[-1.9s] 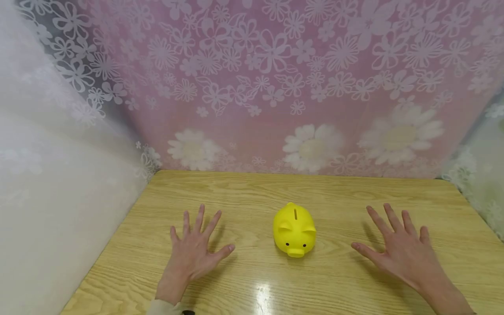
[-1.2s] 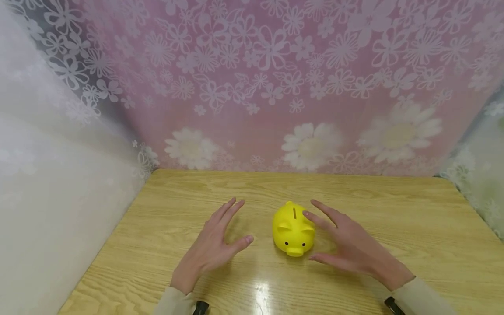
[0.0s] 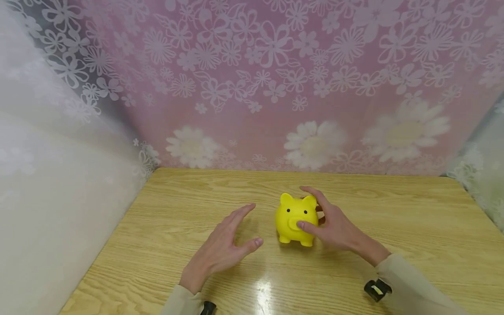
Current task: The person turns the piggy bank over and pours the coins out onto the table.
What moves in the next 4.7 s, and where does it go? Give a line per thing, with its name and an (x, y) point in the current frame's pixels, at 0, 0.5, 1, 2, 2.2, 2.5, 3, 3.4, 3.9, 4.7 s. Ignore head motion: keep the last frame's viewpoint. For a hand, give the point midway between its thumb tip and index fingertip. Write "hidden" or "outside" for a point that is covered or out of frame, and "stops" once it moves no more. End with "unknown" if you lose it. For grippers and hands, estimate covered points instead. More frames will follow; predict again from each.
yellow piggy bank: (297, 220) (295, 216) (295, 229) (292, 219) (293, 219) (293, 218) (293, 221) (291, 224) (290, 224) (288, 213)
black round stopper: hidden (294, 237) (299, 244) (295, 224) (297, 224) (296, 225) (294, 227) (293, 228) (293, 229) (295, 220)
left hand: (264, 220) (272, 221) (296, 221) (291, 199) (293, 199) (294, 199) (295, 199) (293, 201) (293, 202) (289, 199)
right hand: (302, 208) (301, 216) (306, 213) (302, 223) (301, 225) (300, 225) (299, 228) (299, 230) (298, 231) (303, 223)

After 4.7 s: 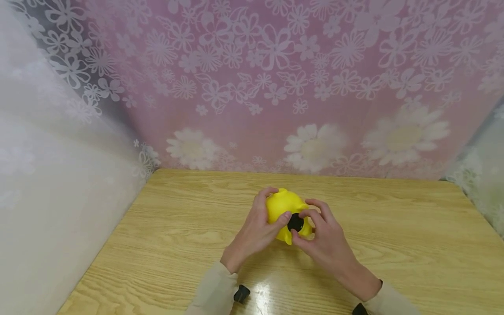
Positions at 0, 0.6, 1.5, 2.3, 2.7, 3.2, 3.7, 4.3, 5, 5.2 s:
yellow piggy bank: (288, 215) (290, 216) (290, 216) (288, 219) (286, 218) (285, 221) (289, 224) (290, 225) (296, 228) (295, 226)
black round stopper: (295, 222) (298, 225) (296, 224) (309, 223) (316, 221) (351, 221) (371, 224) (371, 228) stops
right hand: (302, 226) (306, 228) (302, 228) (314, 225) (318, 224) (350, 222) (370, 226) (367, 224) (320, 214) (315, 214)

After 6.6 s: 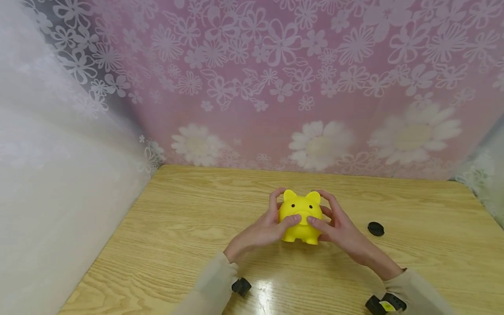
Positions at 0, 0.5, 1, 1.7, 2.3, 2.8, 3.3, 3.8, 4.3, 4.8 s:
yellow piggy bank: (301, 217) (301, 211) (298, 208) (300, 221) (307, 202) (303, 205) (298, 227) (307, 205) (304, 206) (300, 224)
left hand: (298, 201) (299, 225) (293, 225) (297, 194) (303, 218) (304, 208) (295, 198) (302, 220) (300, 219) (296, 197)
right hand: (316, 204) (315, 224) (313, 227) (315, 199) (325, 219) (317, 205) (314, 202) (320, 220) (318, 219) (314, 199)

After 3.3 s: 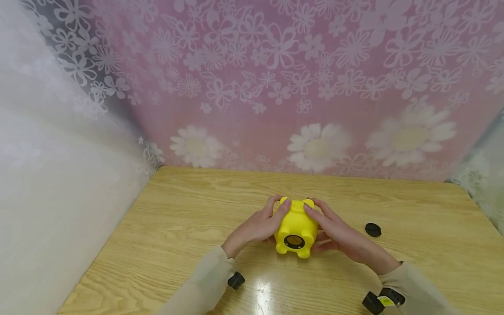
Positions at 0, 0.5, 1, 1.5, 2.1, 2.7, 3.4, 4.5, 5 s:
yellow piggy bank: (296, 227) (305, 207) (302, 207) (297, 225) (298, 229) (305, 202) (303, 204) (297, 215) (302, 203)
left hand: (293, 200) (300, 221) (298, 220) (294, 198) (295, 203) (302, 216) (300, 207) (300, 204) (301, 220)
right hand: (311, 203) (317, 221) (316, 220) (312, 200) (313, 205) (321, 217) (320, 208) (311, 203) (319, 224)

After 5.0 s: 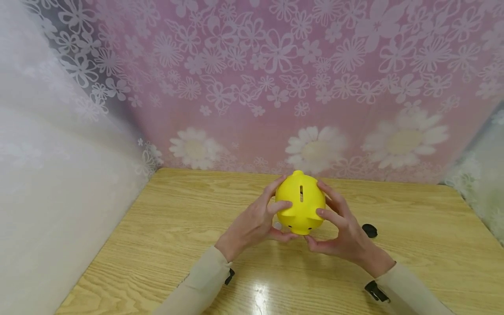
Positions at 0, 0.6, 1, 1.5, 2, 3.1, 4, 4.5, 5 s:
yellow piggy bank: (300, 203) (300, 204) (296, 210) (295, 228) (296, 230) (296, 230) (297, 230) (302, 208) (299, 210)
left hand: (298, 220) (297, 224) (294, 196) (293, 203) (293, 205) (292, 205) (295, 208) (299, 220) (300, 204)
right hand: (317, 224) (317, 228) (313, 198) (312, 206) (311, 208) (312, 209) (312, 209) (318, 221) (312, 206)

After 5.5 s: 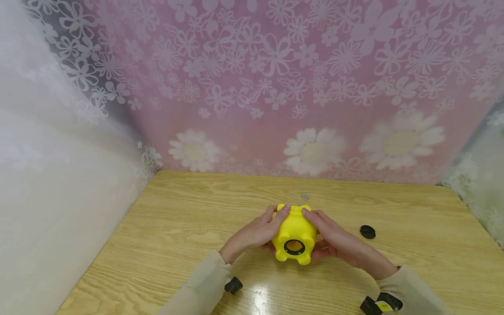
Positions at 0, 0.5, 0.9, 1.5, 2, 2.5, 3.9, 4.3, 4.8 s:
yellow piggy bank: (295, 234) (299, 208) (307, 206) (298, 212) (294, 236) (295, 236) (302, 226) (312, 233) (353, 208)
left hand: (293, 211) (300, 204) (306, 221) (298, 204) (292, 214) (293, 211) (299, 209) (282, 215) (247, 217)
right hand: (307, 215) (311, 201) (321, 223) (311, 203) (307, 217) (307, 216) (314, 211) (322, 216) (360, 203)

